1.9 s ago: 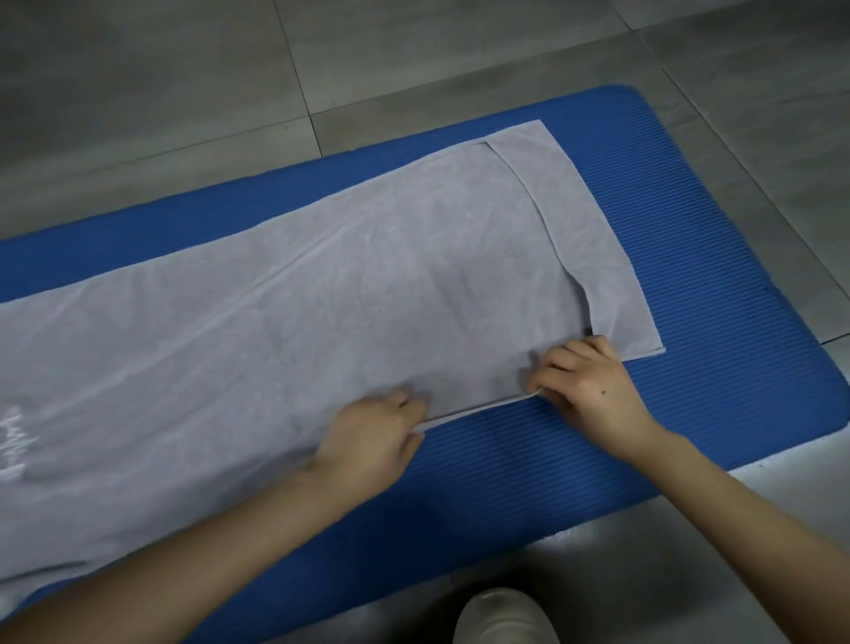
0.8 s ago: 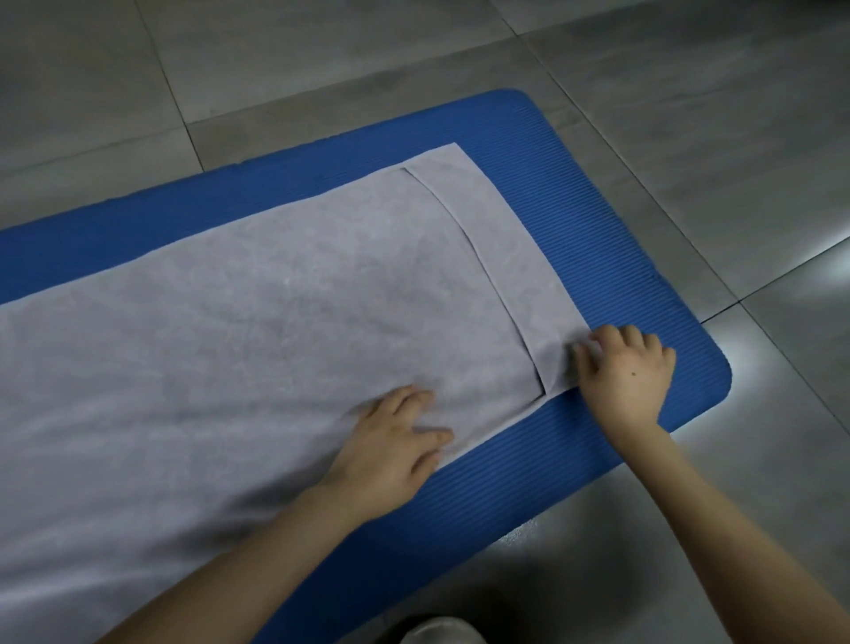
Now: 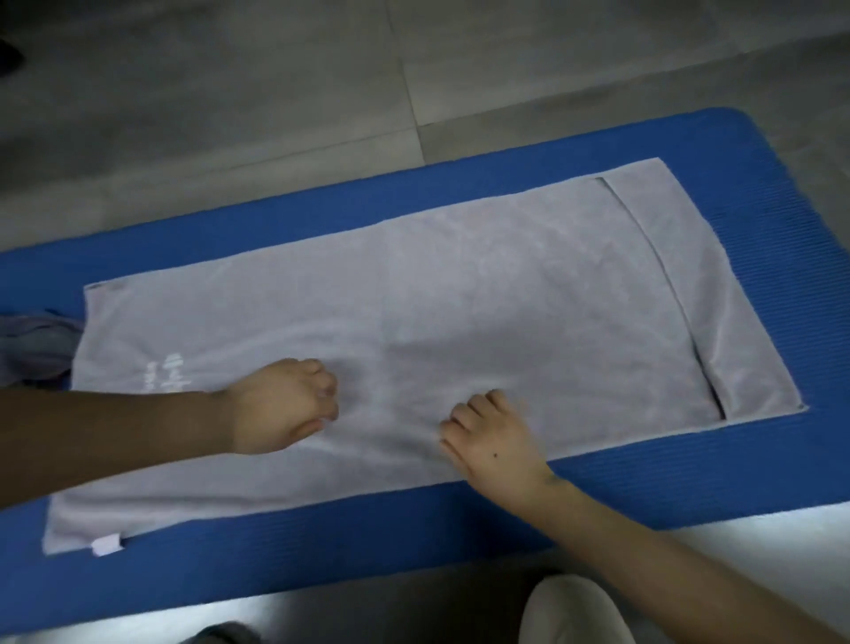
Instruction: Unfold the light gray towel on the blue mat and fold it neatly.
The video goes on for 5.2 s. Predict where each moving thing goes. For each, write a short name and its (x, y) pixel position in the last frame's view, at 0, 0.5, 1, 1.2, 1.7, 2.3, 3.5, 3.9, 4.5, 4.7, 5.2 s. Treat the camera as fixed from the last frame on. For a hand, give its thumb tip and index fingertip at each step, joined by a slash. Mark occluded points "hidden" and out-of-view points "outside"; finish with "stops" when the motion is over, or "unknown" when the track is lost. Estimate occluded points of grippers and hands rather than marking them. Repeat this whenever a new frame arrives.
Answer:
light gray towel: (398, 345) (398, 345) (371, 362) (341, 365) (322, 396) (331, 362) (480, 350) (527, 345) (546, 313) (578, 318) (564, 329)
left hand: (322, 421)/(316, 424) (161, 567)/(179, 523) (39, 522)/(50, 503) (41, 506)/(39, 498) (42, 500)/(39, 494) (11, 430)/(10, 426) (558, 273)/(554, 281) (589, 239)/(571, 222) (607, 70)/(597, 80) (677, 62)/(660, 65) (636, 206)/(642, 191)
right hand: (468, 445)/(464, 440) (397, 504)/(384, 503) (215, 423)/(231, 418) (142, 356)/(148, 340) (83, 287)/(88, 261) (188, 228)/(184, 233) (678, 346)/(694, 367) (622, 407)/(639, 418) (756, 387)/(752, 372) (824, 385)/(811, 374) (814, 367)/(814, 356)

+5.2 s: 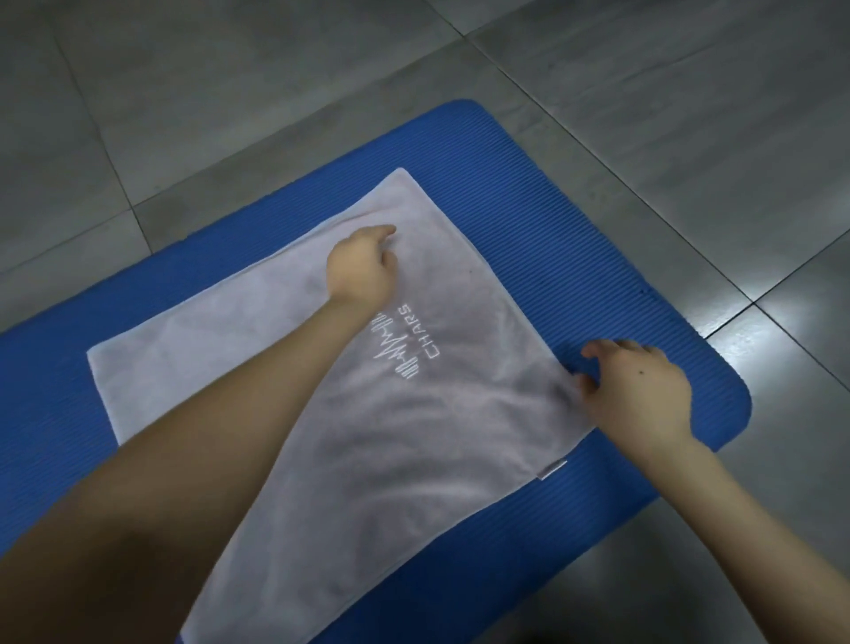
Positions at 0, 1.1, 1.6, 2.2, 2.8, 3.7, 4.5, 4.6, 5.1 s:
light gray towel: (359, 405) (343, 397) (333, 386) (299, 417) (298, 450) (286, 442) (236, 493) (241, 508) (235, 512)
left hand: (380, 247)/(387, 224) (327, 294)/(308, 262) (345, 471)/(355, 446) (229, 597)/(251, 583) (246, 570)/(247, 579) (189, 638)/(183, 635) outside outside outside
right hand: (592, 371)/(592, 355) (457, 265)/(466, 237) (566, 405)/(571, 409) outside/(309, 629) (169, 421)/(187, 391) (84, 416)/(125, 391) (259, 597)/(260, 591) outside/(245, 626) (375, 545)/(335, 547)

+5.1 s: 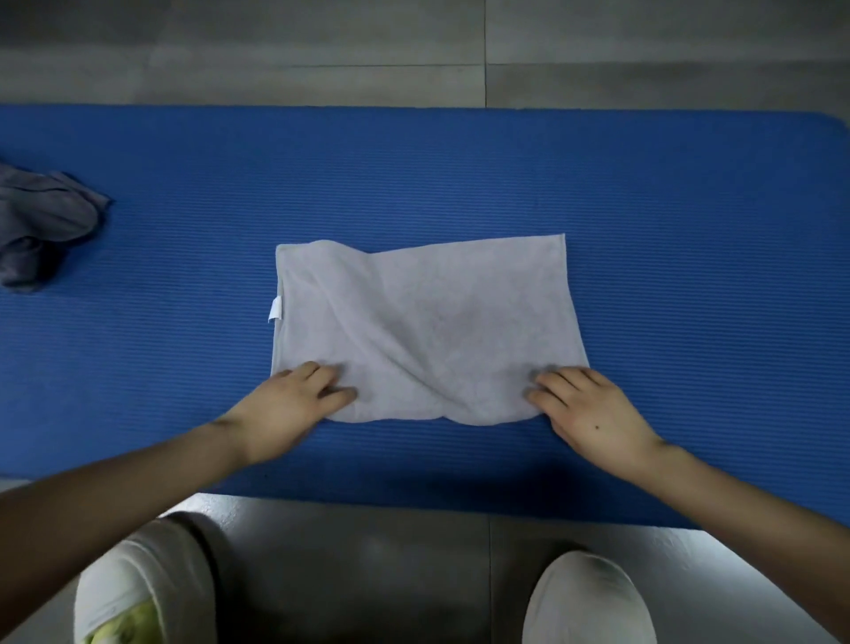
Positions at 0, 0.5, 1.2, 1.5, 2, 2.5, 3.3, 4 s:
light gray towel: (428, 332) (432, 369) (441, 342) (439, 339) (444, 310) (433, 275) (466, 208) hidden
left hand: (299, 430)/(351, 387) (269, 392)/(267, 395) (317, 272)/(317, 258) (436, 395)/(438, 354) (452, 325)/(435, 307) (484, 191)/(447, 205) (437, 167)/(433, 119) unknown
right hand: (559, 414)/(534, 393) (575, 419)/(555, 411) (573, 279)/(576, 279) (488, 400)/(488, 361) (487, 276)/(470, 282) (514, 241)/(487, 266) (492, 156)/(498, 113) unknown

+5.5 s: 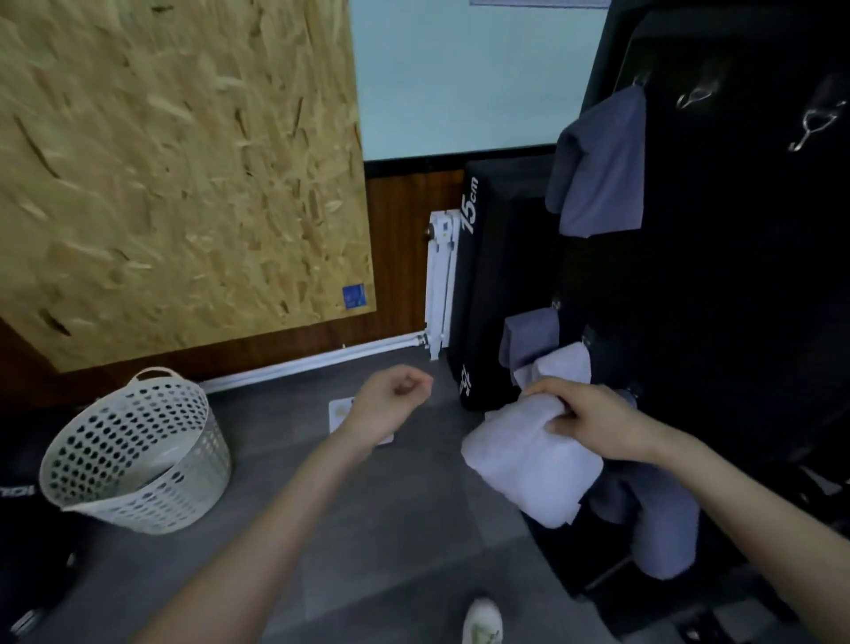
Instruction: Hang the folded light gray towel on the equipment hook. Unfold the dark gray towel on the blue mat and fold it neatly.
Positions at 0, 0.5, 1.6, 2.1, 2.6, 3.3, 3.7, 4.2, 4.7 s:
light gray towel: (531, 458) (595, 246) (651, 155) (644, 169) (647, 165) (661, 149) hidden hidden hidden
left hand: (430, 385)/(437, 384) (580, 223)/(593, 210) (682, 95)/(668, 107) (682, 97)/(673, 124) (692, 100)/(668, 118) (510, 129)/(505, 155) (124, 378)/(136, 406) unknown
right hand: (546, 420)/(520, 404) (596, 226)/(596, 197) (702, 95)/(694, 92) (693, 136)/(693, 138) (670, 155)/(674, 144) (540, 144)/(535, 142) (185, 360)/(184, 361) outside unknown

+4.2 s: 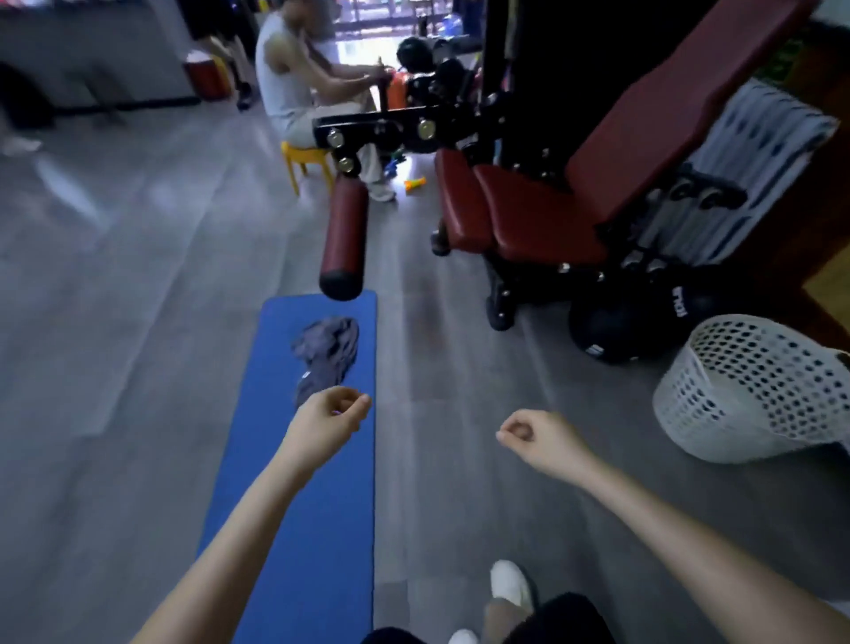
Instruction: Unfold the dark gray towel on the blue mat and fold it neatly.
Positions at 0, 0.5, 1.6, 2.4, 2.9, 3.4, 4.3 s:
dark gray towel: (325, 359) (325, 359) (325, 359) (325, 359) (325, 359) (327, 369) (269, 449)
left hand: (368, 393)/(370, 412) (194, 363)/(201, 372) (118, 246)/(123, 253) (151, 346)/(157, 350) (253, 396)/(254, 396) (287, 398)/(288, 397) (231, 482)/(233, 481)
right hand: (495, 435)/(501, 439) (342, 362)/(350, 371) (200, 327)/(192, 331) (162, 409)/(146, 415) (251, 452)/(249, 457) (273, 453)/(278, 455) (227, 485)/(228, 486)

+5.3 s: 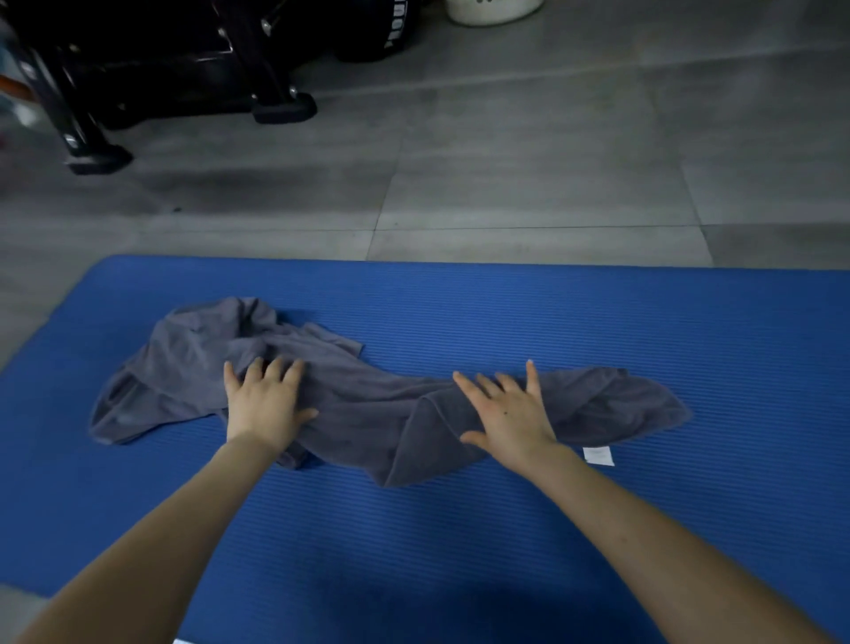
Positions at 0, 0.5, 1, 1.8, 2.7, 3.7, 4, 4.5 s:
dark gray towel: (405, 422) (413, 388) (537, 467) (522, 461) (521, 370) (748, 174) (680, 410) (605, 480)
left hand: (313, 402)/(299, 360) (386, 369)/(375, 376) (565, 376)/(561, 382) (301, 599)/(311, 559) (302, 254)/(314, 236) (433, 151)/(441, 158) (413, 445)/(427, 456) (466, 527)/(479, 521)
right hand: (459, 422)/(457, 360) (597, 412)/(577, 405) outside/(791, 483) (622, 546)/(612, 511) (781, 324)/(782, 332) outside outside (830, 641)/(778, 610)

